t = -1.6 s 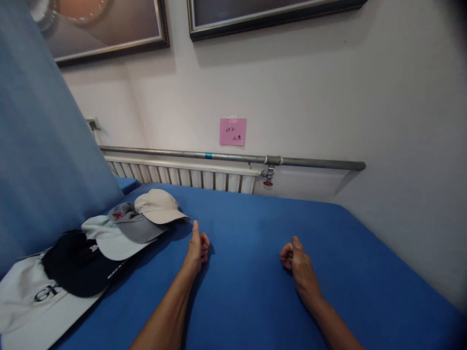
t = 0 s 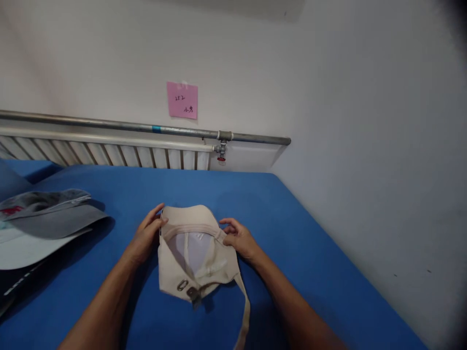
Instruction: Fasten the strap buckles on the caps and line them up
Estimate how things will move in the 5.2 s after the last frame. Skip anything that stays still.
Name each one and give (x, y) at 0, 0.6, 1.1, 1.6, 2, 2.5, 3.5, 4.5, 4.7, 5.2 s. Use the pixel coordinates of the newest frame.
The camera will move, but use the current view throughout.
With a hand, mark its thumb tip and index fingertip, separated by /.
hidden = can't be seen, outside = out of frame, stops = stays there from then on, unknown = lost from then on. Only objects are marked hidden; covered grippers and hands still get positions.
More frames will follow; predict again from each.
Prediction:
beige baseball cap: (196, 252) (213, 255) (203, 248) (202, 263) (201, 268) (204, 266) (202, 264) (197, 267) stops
left hand: (168, 217)/(165, 204) (184, 280)/(186, 274) (173, 249)/(175, 253) (195, 278)/(191, 288) (189, 263)/(185, 274) (186, 256)/(189, 260) (182, 256)/(188, 257) (180, 245)/(181, 252) stops
right hand: (226, 240)/(221, 222) (243, 236)/(241, 225) (240, 236)/(236, 231) (216, 239)/(210, 236) (217, 257)/(217, 259) (231, 233)/(233, 226) (242, 216)/(241, 215) (201, 249)/(201, 244) stops

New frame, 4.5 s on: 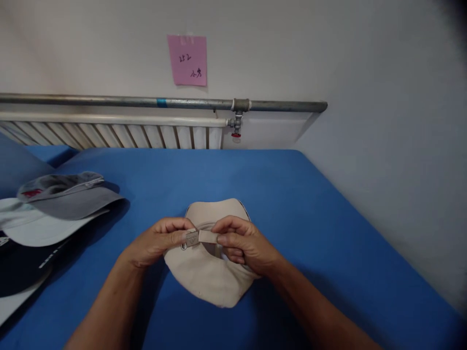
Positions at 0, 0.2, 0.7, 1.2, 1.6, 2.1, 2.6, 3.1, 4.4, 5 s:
left hand: (193, 234)/(194, 240) (193, 234)/(194, 239) (195, 233)/(194, 240) (198, 233)/(196, 240) (198, 232)/(195, 240) (200, 232)/(196, 240) (203, 238)/(197, 243) (202, 239)/(195, 250) (206, 247)/(195, 255) (203, 240)/(198, 252)
right hand: (217, 239)/(217, 232) (216, 238)/(216, 231) (215, 239)/(214, 232) (214, 241)/(212, 234) (212, 239)/(212, 233) (209, 238)/(210, 232) (208, 240)/(213, 233) (212, 246)/(212, 236) (214, 252)/(216, 246) (206, 258)/(200, 248)

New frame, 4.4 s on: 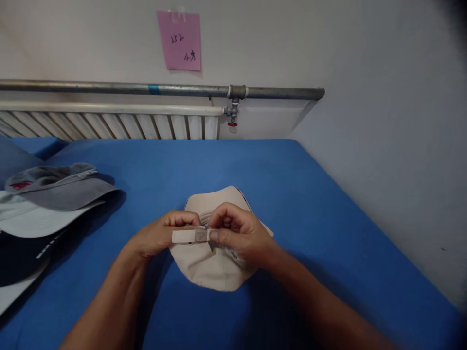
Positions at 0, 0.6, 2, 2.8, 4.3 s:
left hand: (204, 232)/(194, 239) (201, 225)/(197, 236) (195, 244)/(201, 237) (203, 249)/(216, 238) (210, 229)/(211, 218)
right hand: (212, 236)/(214, 229) (204, 242)/(198, 232) (215, 230)/(212, 223) (210, 239)/(209, 241) (219, 236)/(222, 240)

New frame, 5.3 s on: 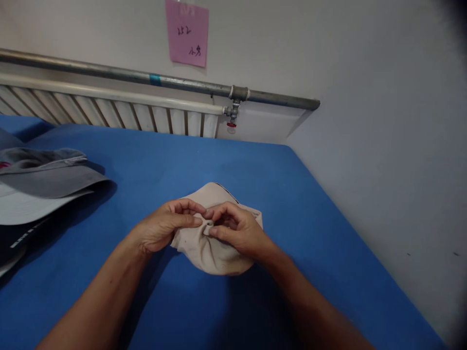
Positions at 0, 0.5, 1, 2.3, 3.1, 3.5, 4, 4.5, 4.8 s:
beige baseball cap: (215, 230) (215, 230) (215, 231) (215, 233) (208, 240) (207, 238) stops
left hand: (205, 221)/(204, 212) (208, 226)/(205, 217) (204, 228)/(204, 215) (204, 231)/(197, 235) (192, 247)/(188, 246) (199, 247)/(195, 239) (197, 241)/(201, 221) (197, 247)/(201, 232) (198, 240)/(196, 246)
right hand: (209, 231)/(214, 223) (214, 229)/(213, 226) (210, 227)/(211, 219) (217, 239)/(213, 231) (238, 239)/(228, 239) (213, 248)/(205, 237) (218, 242)/(212, 237) (221, 237)/(216, 229) (224, 235)/(216, 226)

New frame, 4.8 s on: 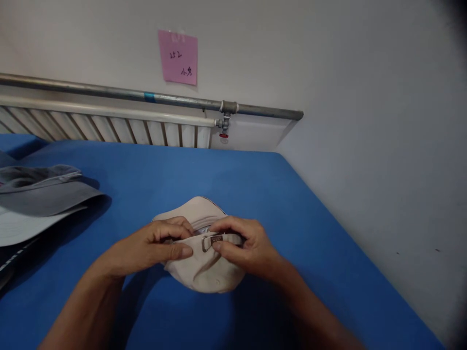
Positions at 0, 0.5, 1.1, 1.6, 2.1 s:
left hand: (192, 250)/(191, 256) (172, 237)/(182, 238) (180, 214)/(173, 226) (168, 199)/(168, 214) (197, 275)/(203, 263)
right hand: (217, 244)/(209, 235) (228, 245)/(221, 238) (241, 225)/(242, 222) (241, 209)/(245, 209) (229, 237)/(226, 235)

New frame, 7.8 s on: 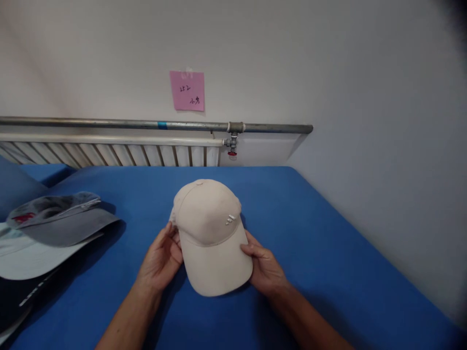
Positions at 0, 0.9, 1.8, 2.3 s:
left hand: (177, 226)/(183, 222) (199, 244)/(198, 238) (195, 246)/(190, 237) (194, 248)/(190, 240)
right hand: (240, 247)/(233, 228) (241, 238)/(240, 230) (244, 244)/(240, 235) (243, 246)/(240, 239)

